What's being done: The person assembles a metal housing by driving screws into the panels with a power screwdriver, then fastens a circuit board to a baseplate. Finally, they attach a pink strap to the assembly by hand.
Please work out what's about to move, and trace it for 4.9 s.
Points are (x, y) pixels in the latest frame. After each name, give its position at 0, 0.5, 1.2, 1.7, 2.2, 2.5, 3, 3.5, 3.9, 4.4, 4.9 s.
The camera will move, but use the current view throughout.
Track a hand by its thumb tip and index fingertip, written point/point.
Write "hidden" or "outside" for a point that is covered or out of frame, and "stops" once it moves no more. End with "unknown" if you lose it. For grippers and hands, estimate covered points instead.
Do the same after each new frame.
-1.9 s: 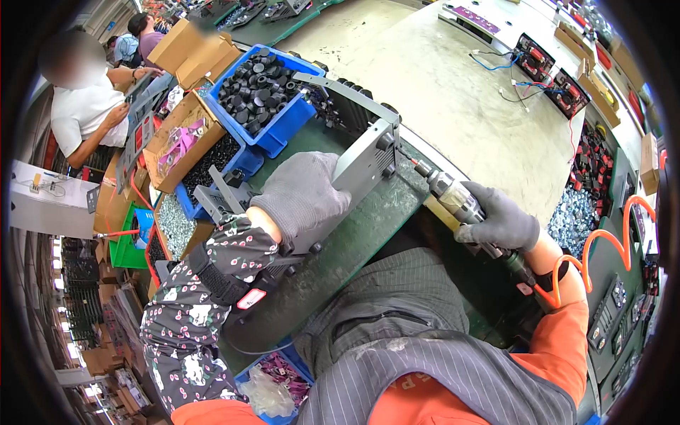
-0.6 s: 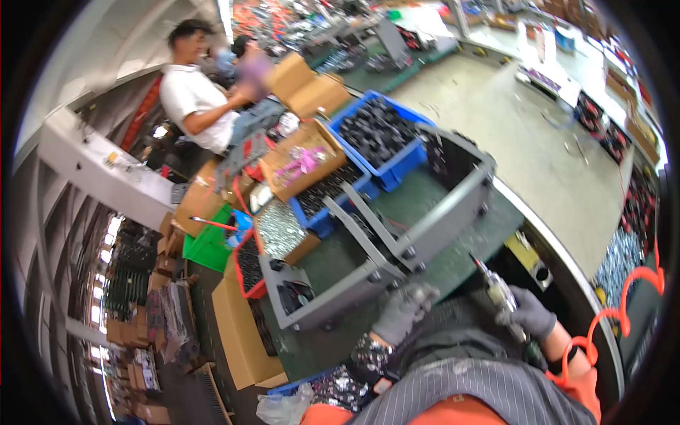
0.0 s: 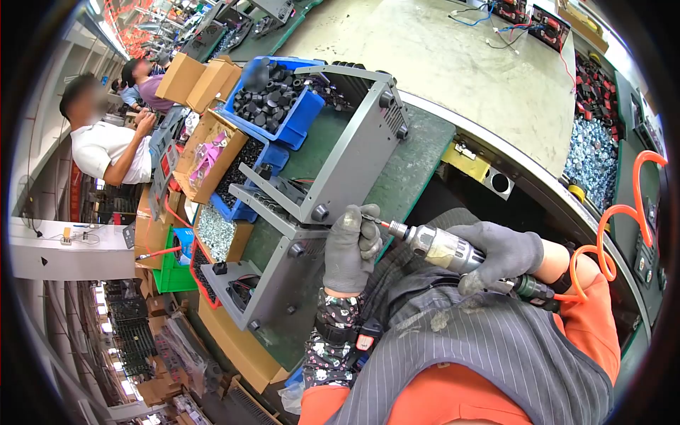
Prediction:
pneumatic screwdriver: (467, 259) (494, 205) (486, 167) (485, 162) (493, 214) (470, 236) (470, 246) (429, 300) (430, 305) (406, 291) (390, 298)
gray metal housing: (268, 266) (268, 266) (268, 266) (268, 266) (268, 266) (268, 266) (268, 266) (268, 266) (268, 266) (288, 262) (297, 257)
left hand: (349, 207)/(373, 210) (417, 218)/(398, 212) (351, 184)/(342, 173) (349, 184)/(347, 173) (348, 206)/(349, 215) (366, 247)/(380, 243) (350, 246)/(362, 238) (319, 256)/(341, 250) (326, 270)/(344, 265) (256, 265)/(254, 271) (267, 261)/(265, 276)
right hand: (462, 294)/(438, 247) (484, 229)/(473, 196) (472, 183)/(472, 158) (475, 174)/(469, 145) (478, 231)/(472, 208) (455, 255)/(453, 226) (448, 260)/(451, 233) (423, 330)/(406, 291) (421, 337)/(404, 301) (391, 319)/(380, 278) (373, 318)/(366, 284)

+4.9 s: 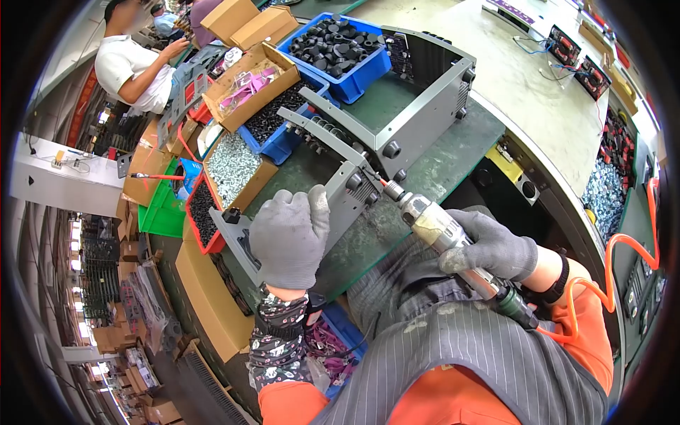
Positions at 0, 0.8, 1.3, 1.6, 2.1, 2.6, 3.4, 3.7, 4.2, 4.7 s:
pneumatic screwdriver: (459, 251) (467, 250) (469, 270) (472, 273) (471, 273) (474, 264) (453, 246) (454, 240) (481, 259) (472, 269)
gray metal housing: (335, 204) (312, 219) (312, 219) (312, 219) (312, 219) (312, 219) (327, 206) (328, 201) (308, 221) (308, 221)
left hand: (319, 190)/(305, 211) (369, 233)/(381, 229) (349, 225)/(368, 219) (344, 221)/(368, 220) (360, 217)/(378, 226) (394, 229)/(393, 227) (345, 210)/(333, 194) (341, 204)/(328, 196) (361, 233)/(373, 227) (360, 223)/(367, 210)
right hand: (444, 269)/(427, 237) (472, 280)/(452, 234) (463, 303)/(445, 261) (460, 307)/(442, 268) (463, 304)/(441, 263) (465, 290)/(449, 258) (437, 258)/(432, 236) (438, 259)/(434, 231) (467, 282)/(452, 245) (462, 295)/(445, 258)

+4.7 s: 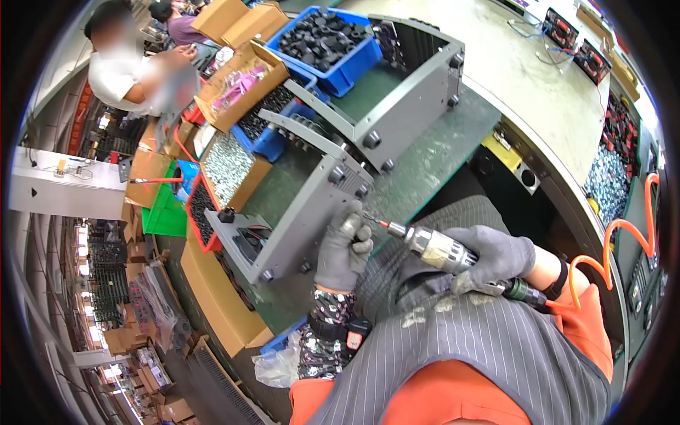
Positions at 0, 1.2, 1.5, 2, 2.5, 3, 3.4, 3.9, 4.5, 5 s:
pneumatic screwdriver: (463, 263) (467, 256) (469, 258) (448, 239) (456, 243) (453, 243) (451, 240) (464, 237) (576, 207) (565, 188)
gray metal housing: (303, 218) (303, 218) (303, 218) (307, 208) (325, 220) (328, 221) (328, 221) (302, 236) stops
left hand: (350, 218)/(357, 204) (358, 201)/(375, 196) (367, 208)/(379, 209) (312, 225)/(297, 204) (329, 245)/(320, 231) (329, 247)/(323, 231) (334, 247)/(324, 230) (185, 200)/(191, 202) (220, 208)/(201, 206) (234, 240)/(219, 230)
right hand: (453, 291)/(436, 253) (455, 284)/(438, 246) (458, 286)/(440, 250) (430, 251)/(428, 227) (443, 262)/(435, 227) (442, 263)/(434, 231) (441, 260)/(433, 226) (453, 259)/(447, 231) (570, 207)/(569, 206) (536, 168)/(535, 159)

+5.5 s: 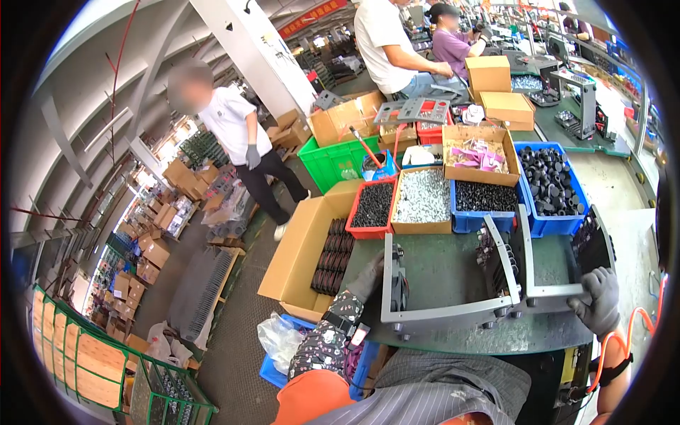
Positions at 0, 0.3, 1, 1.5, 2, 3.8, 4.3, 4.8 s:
gray metal housing: (565, 278) (581, 268) hidden (614, 156) stops
gray metal housing: (448, 300) (453, 286) (507, 248) (591, 230) (593, 116) stops
beige pallet board: (616, 345) (616, 345) (616, 345) (639, 327) (638, 301) (613, 204) stops
left hand: (385, 254)/(398, 258) (404, 227)/(409, 221) (462, 224)/(467, 217) (604, 205)/(606, 206) (632, 252)/(633, 252) unknown
right hand: (572, 306)/(588, 279) (615, 314)/(622, 300) unknown

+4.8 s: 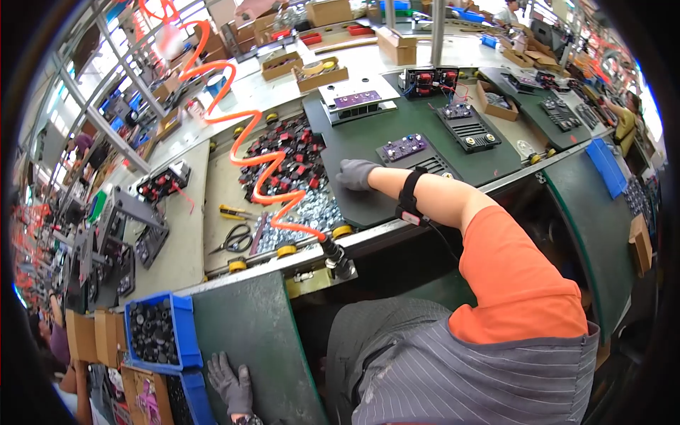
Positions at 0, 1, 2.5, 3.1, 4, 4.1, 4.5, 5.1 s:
dark green pallet board: (409, 143) (278, 182) (262, 190) (272, 193) (262, 190) stops
pink strap with metal ends: hidden hidden (113, 415) (238, 373) (243, 252) (250, 241) (257, 237) (261, 230)
pink strap with metal ends: hidden hidden (111, 415) (235, 371) stops
left hand: (247, 368)/(222, 355) (194, 413)/(187, 406) (117, 410)/(119, 409) (255, 387)/(234, 385) (236, 250)/(231, 251) (241, 235)/(235, 236) (242, 228)/(237, 230) (244, 224)/(240, 224)
right hand: (342, 182)/(346, 175) (382, 159)/(378, 153) (362, 172)/(352, 167) (358, 170)/(350, 176) (315, 198)/(303, 195) (306, 205)/(295, 202) (278, 226)/(262, 225) (277, 229)/(265, 230)

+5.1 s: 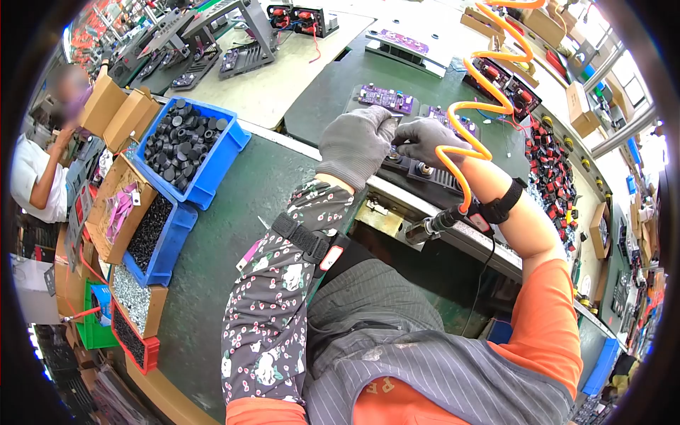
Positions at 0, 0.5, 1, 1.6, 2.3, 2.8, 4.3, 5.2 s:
pink strap with metal ends: (251, 252) (251, 252) (251, 252) (251, 252) (251, 252) (251, 252) (454, 164) (480, 180)
left hand: (393, 120)/(384, 116) (388, 119)/(379, 114) (388, 121)/(379, 115) (384, 122)/(375, 115) (384, 123)/(376, 116) (385, 122)/(378, 117) (432, 156)/(428, 151) (478, 164)/(466, 151)
right hand: (406, 151)/(393, 141) (404, 148)/(388, 142) (395, 150)/(399, 140) (399, 151)/(393, 146) (400, 154)/(395, 144) (393, 150)/(398, 144) (516, 176)/(507, 165) (471, 188)/(467, 179)

